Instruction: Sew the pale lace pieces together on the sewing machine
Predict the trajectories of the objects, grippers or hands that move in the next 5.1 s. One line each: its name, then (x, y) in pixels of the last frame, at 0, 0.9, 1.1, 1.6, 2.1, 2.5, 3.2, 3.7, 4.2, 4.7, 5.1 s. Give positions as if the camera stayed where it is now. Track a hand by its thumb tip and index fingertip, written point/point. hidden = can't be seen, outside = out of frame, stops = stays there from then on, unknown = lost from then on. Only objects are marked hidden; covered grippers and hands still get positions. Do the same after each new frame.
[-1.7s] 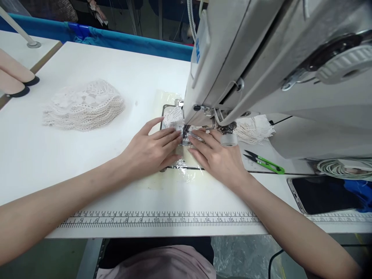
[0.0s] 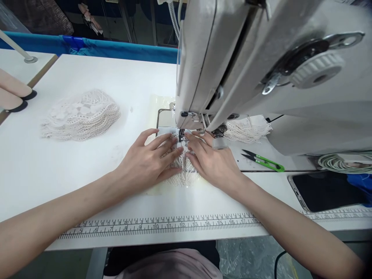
pale lace piece: (183, 161) (184, 160) (185, 160) (182, 152) (181, 154) (181, 155) (181, 152) (179, 148) (177, 143) (177, 137) (176, 134)
left hand: (180, 165)/(183, 150) (180, 165)/(184, 149) (180, 165)/(184, 148) (180, 187)/(181, 165) (177, 166)/(183, 154) (174, 164)/(181, 153) (173, 160)/(183, 152) (172, 156)/(181, 149) (173, 155)/(183, 149) (174, 159)/(182, 151) (175, 160)/(180, 149)
right hand: (189, 151)/(186, 139) (189, 154)/(187, 148) (190, 154)/(187, 147) (188, 168)/(185, 160) (192, 163)/(182, 162) (191, 163)/(183, 162) (191, 158)/(182, 158) (189, 160)/(182, 156) (192, 154)/(182, 152) (189, 158)/(183, 153) (186, 159)/(183, 151)

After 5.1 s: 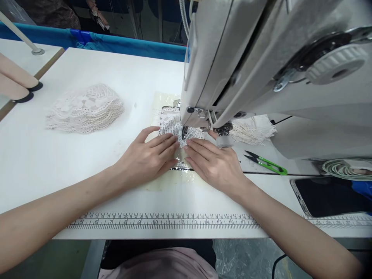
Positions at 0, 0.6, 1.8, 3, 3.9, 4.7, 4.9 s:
pale lace piece: (179, 132) (178, 124) (174, 169) (184, 182) (183, 186) (209, 222) (197, 186)
left hand: (177, 157)/(182, 146) (177, 150)/(184, 138) (174, 160)/(166, 153) (176, 160)/(177, 161) (176, 161)/(177, 164) (184, 180)/(181, 184) (182, 162)/(181, 156)
right hand: (188, 157)/(186, 149) (188, 152)/(186, 141) (195, 175)/(189, 186) (187, 162)/(186, 161) (194, 165)/(184, 160) (195, 175)/(194, 180) (190, 153)/(187, 154)

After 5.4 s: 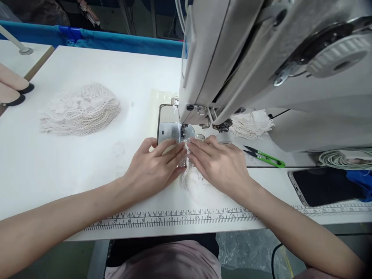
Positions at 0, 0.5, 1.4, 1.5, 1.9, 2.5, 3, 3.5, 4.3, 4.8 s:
pale lace piece: (194, 172) (188, 153) (190, 150) (191, 151) (196, 146) (198, 147) (194, 143) (192, 140) stops
left hand: (184, 163)/(188, 150) (183, 160)/(184, 148) (184, 158)/(186, 145) (184, 157)/(187, 144) (182, 159)/(186, 146) (181, 137)/(181, 145) (180, 141)/(181, 147) (179, 157)/(186, 150) (183, 157)/(186, 144) (182, 156)/(184, 144)
right hand: (192, 152)/(190, 144) (190, 147)/(188, 133) (191, 145)/(188, 133) (192, 145)/(188, 132) (186, 166)/(190, 149) (188, 149)/(190, 140) (192, 144)/(187, 141) (193, 154)/(186, 152) (195, 149)/(188, 147) (192, 150)/(186, 142)

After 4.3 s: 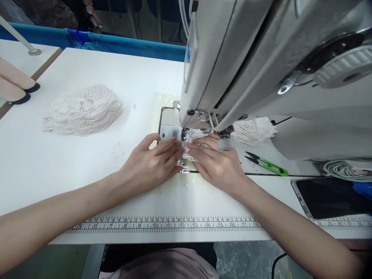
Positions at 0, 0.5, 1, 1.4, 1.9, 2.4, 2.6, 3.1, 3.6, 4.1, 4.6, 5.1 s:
pale lace piece: (193, 144) (194, 142) (194, 141) (193, 139) (192, 139) (194, 153) (195, 156) (177, 147) (166, 135) (166, 132) (167, 135) (176, 146)
left hand: (183, 161)/(187, 148) (182, 160)/(184, 148) (180, 157)/(183, 148) (180, 153)/(183, 145) (181, 151)/(184, 141) (183, 159)/(175, 155) (180, 160)/(178, 154) (177, 151)/(178, 134) (182, 161)/(185, 146) (183, 162)/(186, 145) (175, 161)/(180, 156) (181, 151)/(184, 139)
right hand: (195, 154)/(188, 151) (192, 154)/(186, 146) (192, 156)/(186, 146) (192, 153)/(186, 142) (193, 150)/(186, 140) (203, 144)/(197, 142) (214, 145)/(199, 143) (203, 158)/(184, 154) (204, 155)/(187, 151) (206, 155)/(187, 149) (196, 152)/(185, 148) (194, 141)/(193, 144)

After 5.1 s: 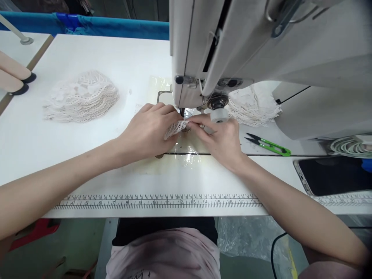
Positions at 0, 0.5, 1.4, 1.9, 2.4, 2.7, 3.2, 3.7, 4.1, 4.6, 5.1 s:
pale lace piece: (173, 129) (176, 128) (160, 120) (163, 117) (162, 115) (161, 111) (161, 111) (161, 108) (160, 108) (159, 104) (157, 104)
left hand: (179, 134)/(181, 122) (184, 127)/(182, 125) (175, 144)/(184, 137) (174, 142)/(184, 135) (175, 138)/(184, 130) (174, 136)/(183, 128) (175, 137)/(183, 131) (174, 135)/(182, 129) (174, 139)/(181, 131) (175, 133)/(182, 122) (155, 120)/(156, 124)
right hand: (190, 122)/(190, 126) (189, 121)/(190, 127) (189, 142)/(184, 142) (187, 143)/(183, 140) (187, 141)/(183, 133) (187, 139)/(183, 132) (187, 140)/(184, 132) (187, 137)/(184, 129) (187, 137)/(183, 130) (188, 135)/(185, 125) (193, 135)/(184, 126)

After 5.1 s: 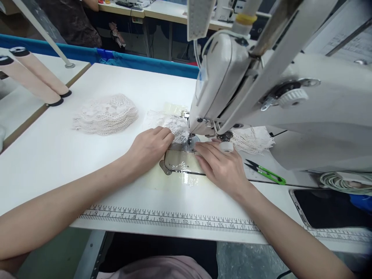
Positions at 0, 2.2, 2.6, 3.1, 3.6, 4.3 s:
left hand: (168, 139)/(168, 142) outside outside outside/(244, 278) (223, 228)/(207, 230) (191, 166)/(186, 168)

